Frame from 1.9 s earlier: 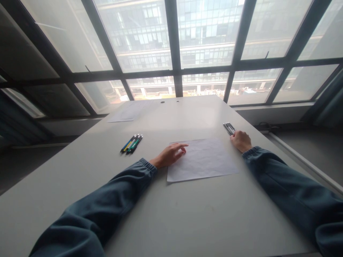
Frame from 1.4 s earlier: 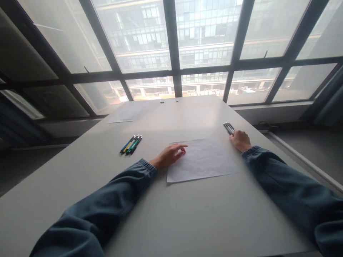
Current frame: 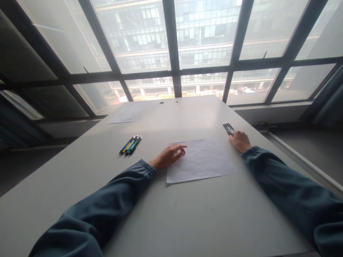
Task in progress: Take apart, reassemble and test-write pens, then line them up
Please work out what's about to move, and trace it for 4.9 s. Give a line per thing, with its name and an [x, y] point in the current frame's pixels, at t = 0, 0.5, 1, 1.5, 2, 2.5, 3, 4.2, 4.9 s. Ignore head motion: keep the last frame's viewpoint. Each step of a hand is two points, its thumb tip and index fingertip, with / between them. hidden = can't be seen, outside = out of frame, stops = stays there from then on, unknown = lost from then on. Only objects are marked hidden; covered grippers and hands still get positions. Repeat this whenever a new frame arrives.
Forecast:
black pen: [136, 146] [136, 146] [136, 146] [136, 146] [136, 146] hidden hidden [146, 146] [178, 141]
white sheet of paper: [200, 160] [200, 160] [200, 160] [195, 162] [190, 162] [187, 164] stops
left hand: [183, 153]/[188, 148] [183, 153]/[187, 148] [184, 153]/[188, 150] [184, 154]/[188, 152] [179, 148]/[182, 146] [144, 139]/[144, 138] [142, 142]/[138, 140] [148, 141]/[146, 137] [177, 138]/[168, 134]
right hand: [231, 136]/[233, 137] [231, 136]/[233, 137] [216, 138]/[217, 140] [205, 152]/[199, 146] [197, 150]/[191, 146] [197, 151]/[192, 148] [198, 150]/[195, 148] [198, 150]/[194, 148] [190, 147]/[187, 141]

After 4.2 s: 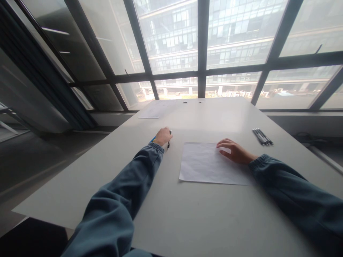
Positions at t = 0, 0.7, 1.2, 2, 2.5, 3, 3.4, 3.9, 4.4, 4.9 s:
black pen: [169, 140] [203, 140] [206, 139] [207, 139] stops
left hand: [171, 136]/[170, 133] [200, 136]/[192, 132] [200, 140]/[197, 139] [196, 139]/[195, 138] stops
right hand: [220, 152]/[216, 150] [213, 147]/[209, 141] [214, 141]/[213, 140] [220, 140]/[218, 139] [220, 139]/[221, 139] stops

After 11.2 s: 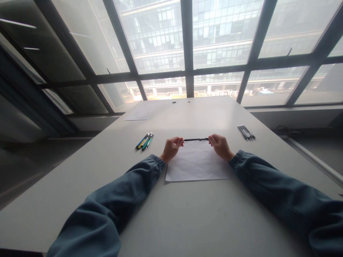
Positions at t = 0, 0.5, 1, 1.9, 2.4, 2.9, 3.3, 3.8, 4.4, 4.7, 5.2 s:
left hand: [183, 138]/[183, 145] [183, 138]/[183, 146] [183, 138]/[183, 146] [183, 138]/[183, 147] [183, 138]/[182, 147] [183, 139]/[182, 148] [182, 139]/[182, 148] [183, 138]/[181, 150] [183, 138]/[180, 151] stops

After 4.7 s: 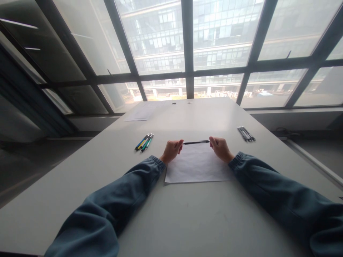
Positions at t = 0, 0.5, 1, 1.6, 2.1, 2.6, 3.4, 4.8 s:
left hand: [183, 140]/[179, 153] [183, 140]/[178, 153] [183, 140]/[178, 154] [183, 140]/[180, 153] [185, 141]/[186, 145] [186, 142]/[185, 142] [187, 143]/[186, 142] [185, 142]/[182, 150]
right hand: [210, 137]/[213, 148] [210, 137]/[213, 148] [210, 137]/[214, 148] [210, 137]/[214, 149] [209, 137]/[212, 146] [207, 140]/[206, 139] [207, 139]/[207, 144] [206, 141]/[207, 148]

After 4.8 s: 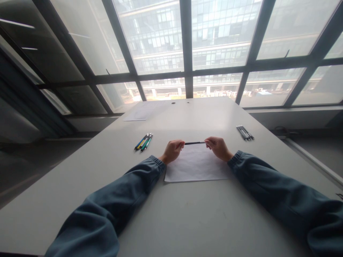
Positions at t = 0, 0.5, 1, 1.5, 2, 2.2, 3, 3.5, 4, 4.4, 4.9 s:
left hand: [184, 142]/[182, 150] [183, 140]/[181, 151] [185, 140]/[184, 137] [185, 141]/[185, 141] [185, 140]/[184, 144] [184, 140]/[184, 146] [185, 141]/[186, 149] [187, 143]/[186, 141] [187, 142]/[185, 144] [186, 142]/[183, 148] [184, 141]/[184, 150]
right hand: [205, 140]/[207, 147] [204, 142]/[204, 142] [205, 140]/[205, 140] [206, 140]/[206, 140] [205, 140]/[204, 137] [204, 142]/[203, 139] [202, 144]/[202, 145] stops

